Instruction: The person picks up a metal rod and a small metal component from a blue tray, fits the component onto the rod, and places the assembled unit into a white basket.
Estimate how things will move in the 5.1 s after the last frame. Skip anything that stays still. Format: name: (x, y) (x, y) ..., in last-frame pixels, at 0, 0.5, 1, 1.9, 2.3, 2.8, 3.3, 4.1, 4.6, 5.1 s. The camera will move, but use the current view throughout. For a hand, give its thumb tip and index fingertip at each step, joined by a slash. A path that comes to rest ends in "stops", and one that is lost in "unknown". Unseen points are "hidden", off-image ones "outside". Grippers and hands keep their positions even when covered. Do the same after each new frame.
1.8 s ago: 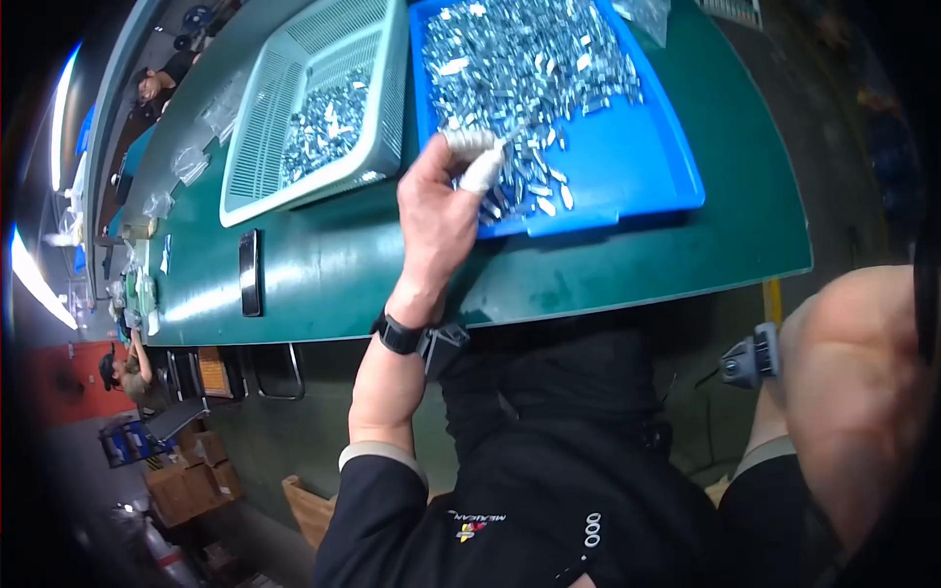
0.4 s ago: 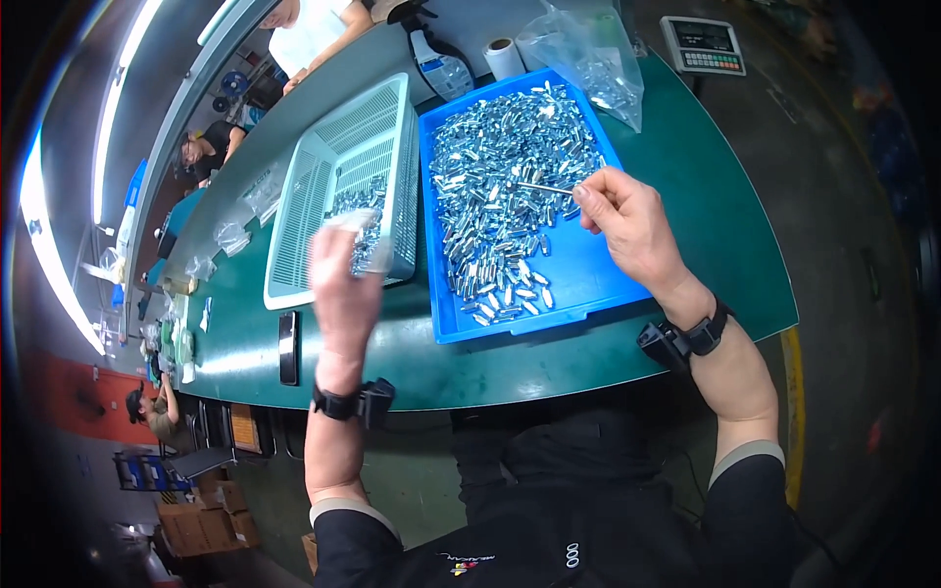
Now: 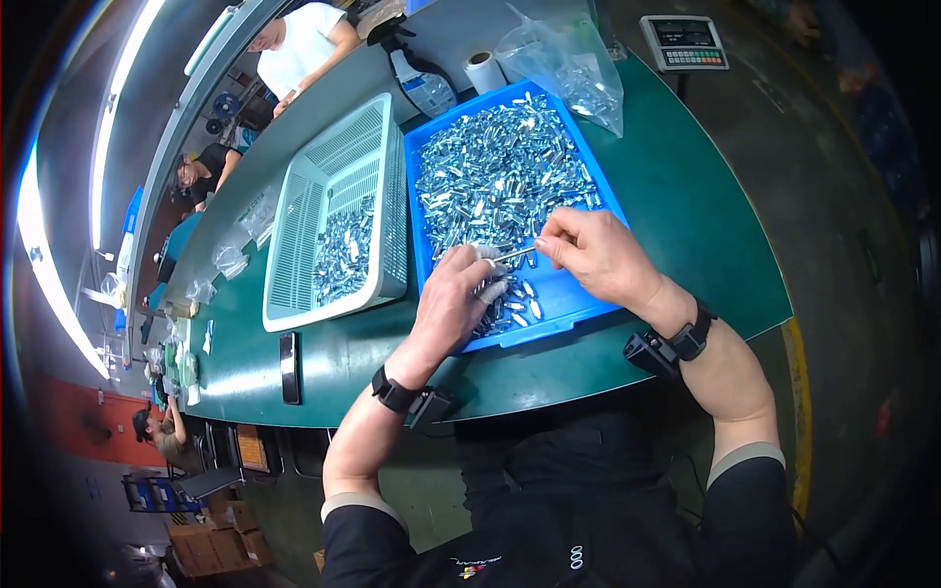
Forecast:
left hand: (500, 288)/(500, 274) (490, 282)/(485, 267) (510, 287)/(503, 270) (492, 287)/(496, 270) (501, 286)/(503, 273) (499, 287)/(495, 273) (505, 279)/(501, 268) (506, 275)/(503, 258) (503, 282)/(502, 256) (475, 265)/(469, 249)
right hand: (540, 242)/(550, 249) (543, 242)/(555, 249) (536, 252)/(557, 263) (540, 221)/(559, 247) (538, 235)/(557, 253) (535, 247)/(555, 258) (539, 244)/(560, 255) (541, 249)/(555, 256) (535, 246)/(551, 266) (544, 223)/(563, 246)

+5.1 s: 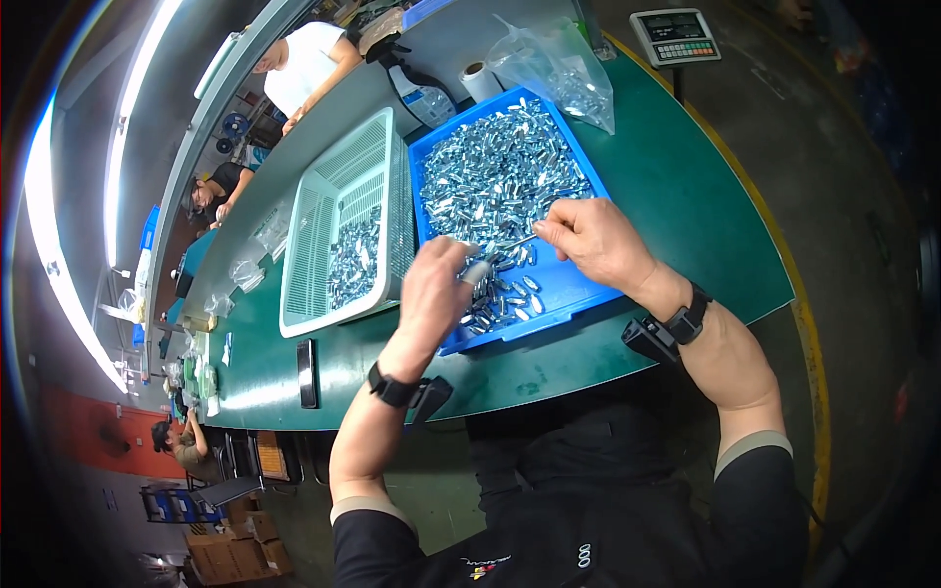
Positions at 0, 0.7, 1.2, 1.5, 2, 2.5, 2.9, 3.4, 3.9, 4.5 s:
thin metal rod: (518, 243) (519, 251) (525, 256) (517, 223) (513, 237) (513, 245) (514, 254) (515, 250) (517, 223) (515, 245)
small silver metal component: hidden hidden hidden hidden hidden (482, 247) (490, 259) (499, 256) hidden hidden
left hand: (477, 267)/(470, 252) (502, 267)/(494, 256) (513, 272)/(508, 260) (430, 260)/(424, 249) (501, 277)/(500, 266) (484, 256)/(484, 250) (480, 251)/(483, 247) (496, 260)/(495, 253) (400, 260)/(393, 248) (508, 292)/(506, 283)
right hand: (537, 223)/(557, 243) (531, 237)/(549, 251) (525, 251)/(546, 277) (535, 210)/(551, 243) (532, 221)/(548, 248) (530, 233)/(549, 255) (529, 236)/(546, 258) (526, 239)/(544, 270) (538, 206)/(552, 245) (531, 230)/(548, 260)

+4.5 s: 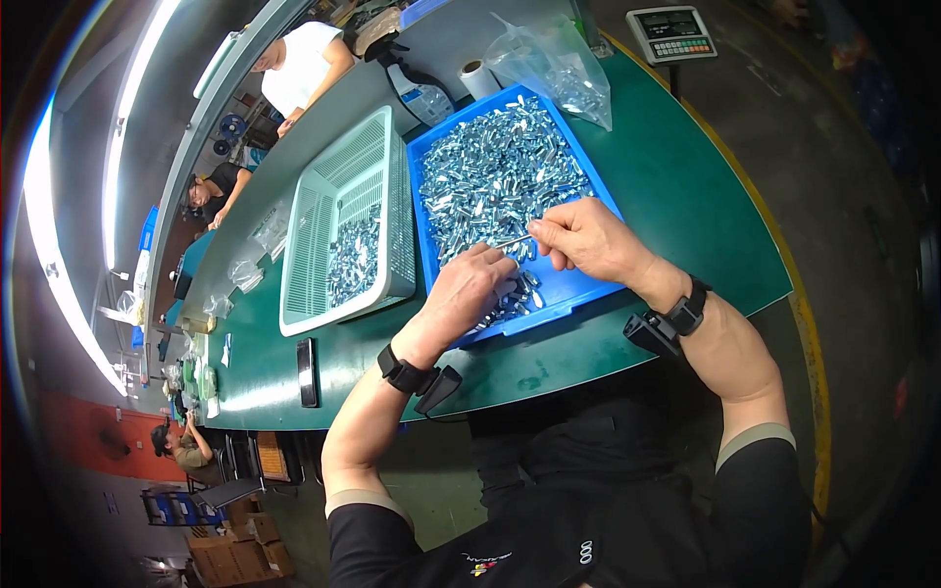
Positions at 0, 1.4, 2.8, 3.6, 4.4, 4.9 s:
thin metal rod: (513, 240) (509, 257) (515, 218) (518, 256) (524, 211) (519, 227)
left hand: (506, 287)/(504, 279) (488, 266)/(487, 259) (366, 257)/(354, 244) (505, 275)/(498, 260) (402, 263)/(398, 238) (497, 280)/(498, 268)
right hand: (529, 224)/(546, 254) (523, 239)/(547, 272) (534, 200)/(546, 238) (528, 243)/(539, 253) (544, 191)/(551, 228) (538, 206)/(547, 240)

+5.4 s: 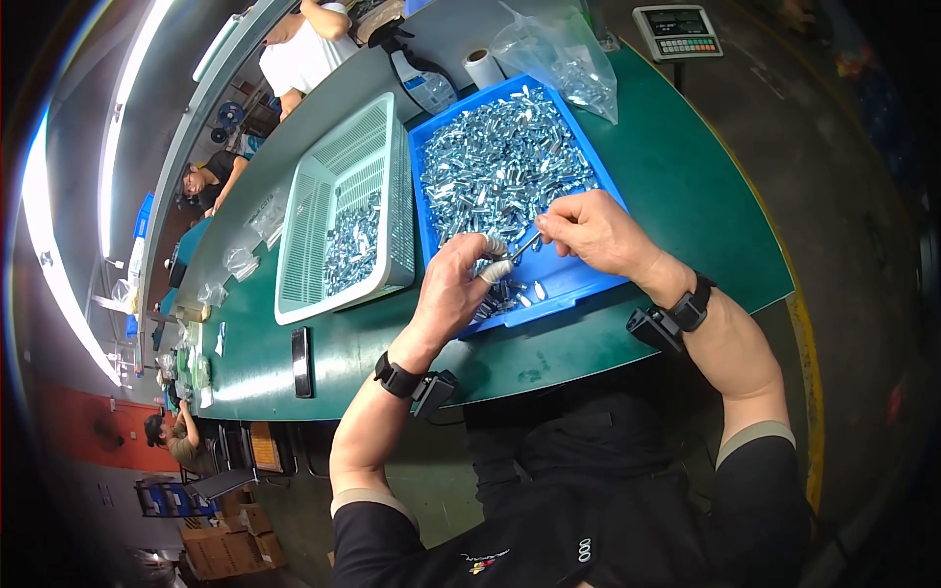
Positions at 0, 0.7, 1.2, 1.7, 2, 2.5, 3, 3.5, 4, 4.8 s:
thin metal rod: (526, 244) (523, 243) (538, 195) (528, 207) (520, 227) (527, 231) (526, 196) (528, 207) (515, 239) (523, 238)
small silver metal component: hidden hidden hidden (500, 221) (488, 234) (517, 232) hidden hidden hidden hidden
small silver metal component: hidden hidden hidden hidden hidden hidden hidden hidden (484, 235) (507, 246)
left hand: (507, 269)/(498, 253) (513, 263)/(506, 248) (484, 245)/(484, 220) (502, 233)/(505, 217) (480, 228)/(481, 221) (509, 235)/(506, 227) (370, 228)/(359, 217) (528, 294)/(533, 284) (479, 234)/(484, 223) (501, 251)/(497, 244)
right hand: (538, 221)/(551, 246) (530, 228)/(546, 258) (559, 174)/(561, 214) (550, 188)/(554, 222) (540, 208)/(549, 237) (535, 214)/(546, 246) (550, 181)/(555, 220) (549, 187)/(554, 223) (532, 226)/(546, 251) (532, 218)/(550, 256)

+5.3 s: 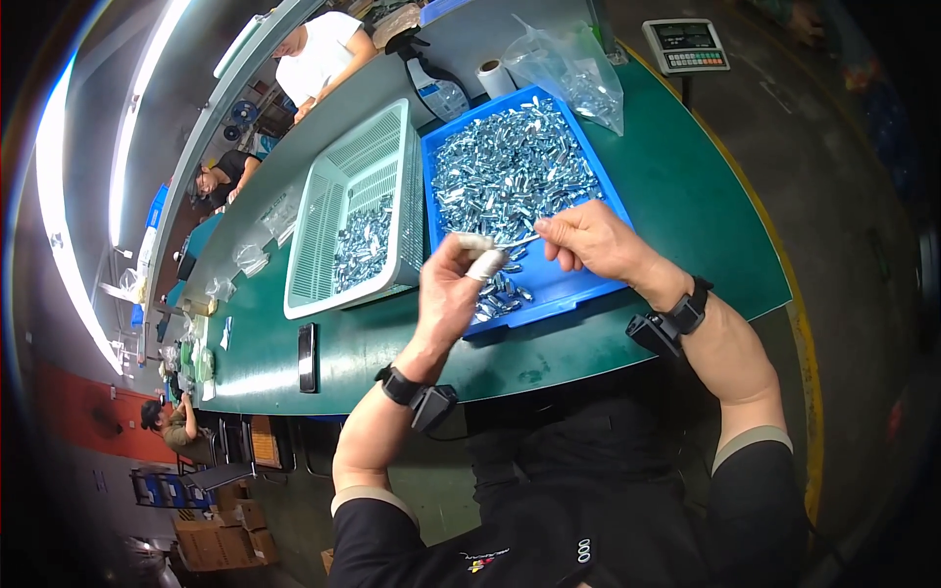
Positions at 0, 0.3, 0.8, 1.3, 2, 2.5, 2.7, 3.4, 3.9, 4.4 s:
thin metal rod: (520, 241) (531, 222) (526, 224) (518, 246) (528, 240) (527, 231) (529, 246) (540, 249) (548, 271) (543, 236)
small silver metal component: hidden hidden hidden (494, 248) (516, 246) hidden hidden hidden hidden hidden
left hand: (490, 255)/(483, 245) (413, 245)/(401, 220) (512, 299)/(520, 283) (487, 247)/(489, 236) (508, 253)/(502, 246) (489, 269)/(480, 251) (508, 275)/(501, 262) (522, 270)/(515, 261) (535, 283)/(528, 269) (514, 265)/(503, 257)
right hand: (536, 223)/(552, 261) (548, 202)/(555, 241) (545, 207)/(554, 244) (533, 232)/(548, 261) (535, 219)/(550, 258) (544, 204)/(553, 243) (541, 230)/(557, 252) (557, 241)/(569, 255) (549, 263)/(566, 287) (569, 224)/(571, 242)

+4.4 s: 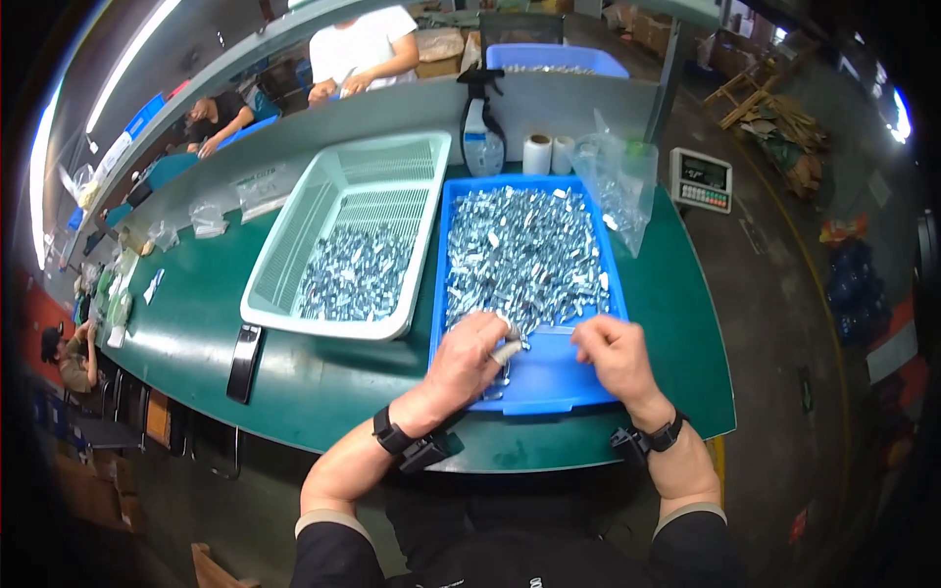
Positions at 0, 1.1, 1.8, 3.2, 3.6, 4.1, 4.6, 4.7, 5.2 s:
thin metal rod: (553, 331) (545, 338) (550, 349) (537, 340) (536, 338) (541, 352) (542, 329) (534, 340) (531, 354)
small silver metal component: hidden (524, 340) (545, 353) hidden hidden hidden hidden hidden hidden
small silver metal component: hidden hidden hidden (505, 334) (505, 333) (531, 350) hidden hidden hidden
left hand: (518, 350)/(512, 340) (519, 349)/(515, 338) (539, 362)/(537, 353) (502, 328)/(499, 324) (494, 332)/(500, 329) (526, 354)/(526, 345) (438, 322)/(440, 296) (480, 357)/(487, 334) (503, 336)/(495, 329)
right hand: (583, 328)/(576, 343) (565, 335)/(565, 345) (554, 342)/(558, 369) (556, 339)/(560, 358) (560, 335)/(555, 356) (550, 344)/(548, 371) (570, 321)/(563, 353) (560, 331)/(557, 360) (551, 347)/(554, 366)

